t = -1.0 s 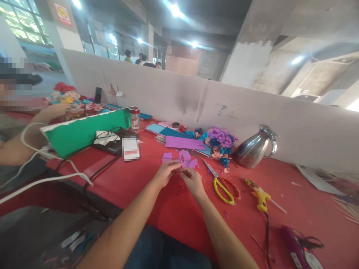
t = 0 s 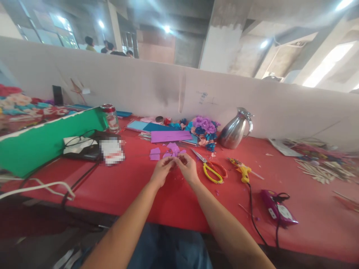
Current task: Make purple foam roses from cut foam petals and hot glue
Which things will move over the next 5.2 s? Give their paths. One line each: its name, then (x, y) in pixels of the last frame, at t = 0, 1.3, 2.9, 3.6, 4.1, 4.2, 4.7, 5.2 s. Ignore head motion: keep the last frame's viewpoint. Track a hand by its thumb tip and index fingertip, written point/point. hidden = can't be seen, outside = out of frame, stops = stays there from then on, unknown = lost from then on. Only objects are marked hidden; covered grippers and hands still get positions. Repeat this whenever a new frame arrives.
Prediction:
yellow hot glue gun: (243, 170) (243, 170) (212, 162) (194, 163) (197, 162) (205, 159) (240, 170) (240, 170)
right hand: (176, 158)/(176, 158) (206, 163)/(206, 161) (206, 167)/(211, 165) (190, 169)/(190, 165) (192, 168)/(194, 166) (201, 164)/(203, 164) (214, 160)/(218, 162) (177, 159)/(176, 159)

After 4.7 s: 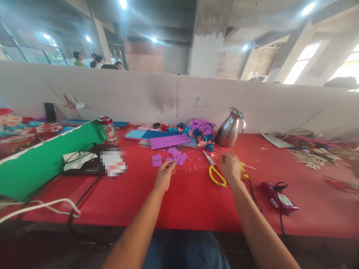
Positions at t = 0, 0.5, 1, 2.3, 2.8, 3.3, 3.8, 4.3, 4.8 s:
left hand: (176, 162)/(175, 164) (179, 164)/(178, 164) (178, 164)/(178, 166) (175, 162)/(172, 163) (175, 162)/(172, 163) (176, 164)/(175, 163) (175, 164)/(172, 165) (174, 164)/(171, 166) (173, 163)/(167, 165)
right hand: (215, 159)/(219, 160) (180, 162)/(179, 162) (181, 162)/(180, 163) (176, 167)/(177, 170) (176, 167)/(174, 167) (178, 166)/(175, 169) (175, 168)/(174, 170) (176, 167)/(175, 170) (178, 164)/(179, 168)

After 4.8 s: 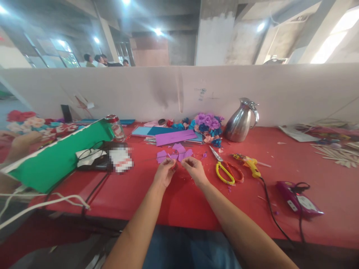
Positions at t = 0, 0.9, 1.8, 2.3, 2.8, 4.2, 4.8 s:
thin purple foam strip: (177, 159) (174, 160) (176, 158) (162, 155) (156, 157) (169, 159) (169, 159)
left hand: (176, 161)/(171, 162) (175, 158)/(174, 159) (178, 160)/(178, 160) (167, 154)/(165, 158) (162, 157)/(161, 159) (175, 162)/(175, 163) (173, 161)/(174, 163)
right hand: (181, 162)/(183, 165) (178, 168)/(177, 169) (178, 166)/(177, 168) (193, 155)/(194, 158) (196, 153)/(196, 157) (184, 163)/(188, 163) (181, 162)/(182, 167)

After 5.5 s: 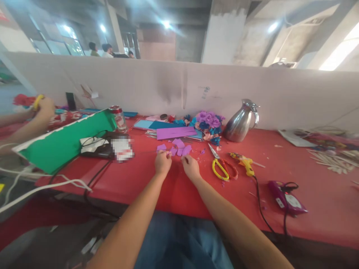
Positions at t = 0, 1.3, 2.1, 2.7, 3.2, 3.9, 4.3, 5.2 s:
thin purple foam strip: (169, 154) hidden hidden hidden hidden (161, 152) (161, 151) (154, 150)
purple foam petal: (173, 151) (173, 151) (173, 151) (173, 151) (173, 151) (169, 151) (169, 151) (165, 146)
left hand: (169, 154)/(170, 154) (169, 154)/(169, 155) (168, 155)/(169, 156) (168, 155)/(169, 155) (168, 155)/(169, 155) (165, 151)/(165, 153) (164, 151)/(164, 153) (162, 146)/(160, 150)
right hand: (183, 158)/(182, 162) (183, 182)/(180, 185) (180, 157)/(175, 152) (179, 158)/(174, 152) (177, 159)/(173, 155) (178, 159)/(174, 155) (173, 158)/(175, 155) (176, 156)/(174, 153)

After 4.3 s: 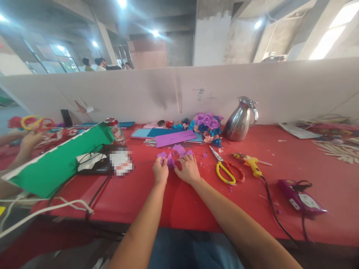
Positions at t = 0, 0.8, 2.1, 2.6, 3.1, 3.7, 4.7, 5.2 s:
yellow and red scissors: (225, 168) (225, 168) (225, 168) (225, 168) (225, 168) (225, 168) (225, 166) (195, 194)
thin purple foam strip: (163, 160) (154, 160) (166, 162) (167, 163) (165, 162) (163, 163) (152, 161) hidden
purple foam petal: (171, 159) (166, 155) (176, 161) (177, 158) (175, 158) (173, 158) (164, 156) (165, 156)
left hand: (166, 160)/(166, 162) (163, 155)/(161, 159) (175, 165)/(178, 164) (179, 162)/(177, 161) (176, 160)/(174, 163) (175, 160)/(172, 163) (167, 156)/(161, 161) (167, 156)/(162, 161)
right hand: (176, 166)/(177, 162) (178, 164)/(175, 160) (181, 157)/(179, 160) (180, 158)/(181, 157) (179, 158)/(179, 160) (178, 160)/(178, 162) (226, 171)/(229, 162) (198, 198)/(190, 191)

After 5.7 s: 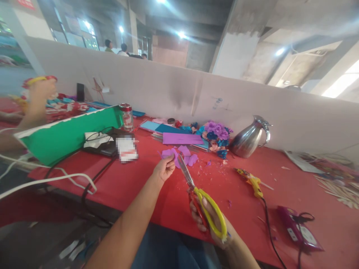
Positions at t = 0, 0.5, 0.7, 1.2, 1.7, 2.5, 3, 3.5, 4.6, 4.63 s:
yellow and red scissors: (199, 200) (201, 197) (202, 194) (202, 194) (200, 196) (217, 171) (219, 175) stops
thin purple foam strip: hidden hidden hidden hidden hidden (170, 161) (170, 160) (167, 160) (160, 152) (161, 152)
purple foam petal: (173, 154) (177, 155) (179, 156) (180, 156) (180, 158) (175, 160) (175, 161) (174, 160) (177, 158) (177, 158)
left hand: (176, 155)/(169, 159) (179, 158)/(171, 161) (181, 160)/(172, 163) (181, 160)/(172, 163) (183, 161)/(173, 164) (172, 163)/(173, 161) (170, 161)/(172, 158) (168, 162)/(170, 161) (173, 154)/(170, 154) (174, 155)/(171, 154)
right hand: (200, 199)/(192, 199) (202, 194)/(191, 192) (202, 190)/(191, 190) (204, 190)/(192, 189) (203, 188)/(191, 197) (216, 171)/(218, 167) (182, 174)/(177, 167) (184, 176)/(178, 163) (194, 165)/(190, 169) (193, 164)/(189, 168)

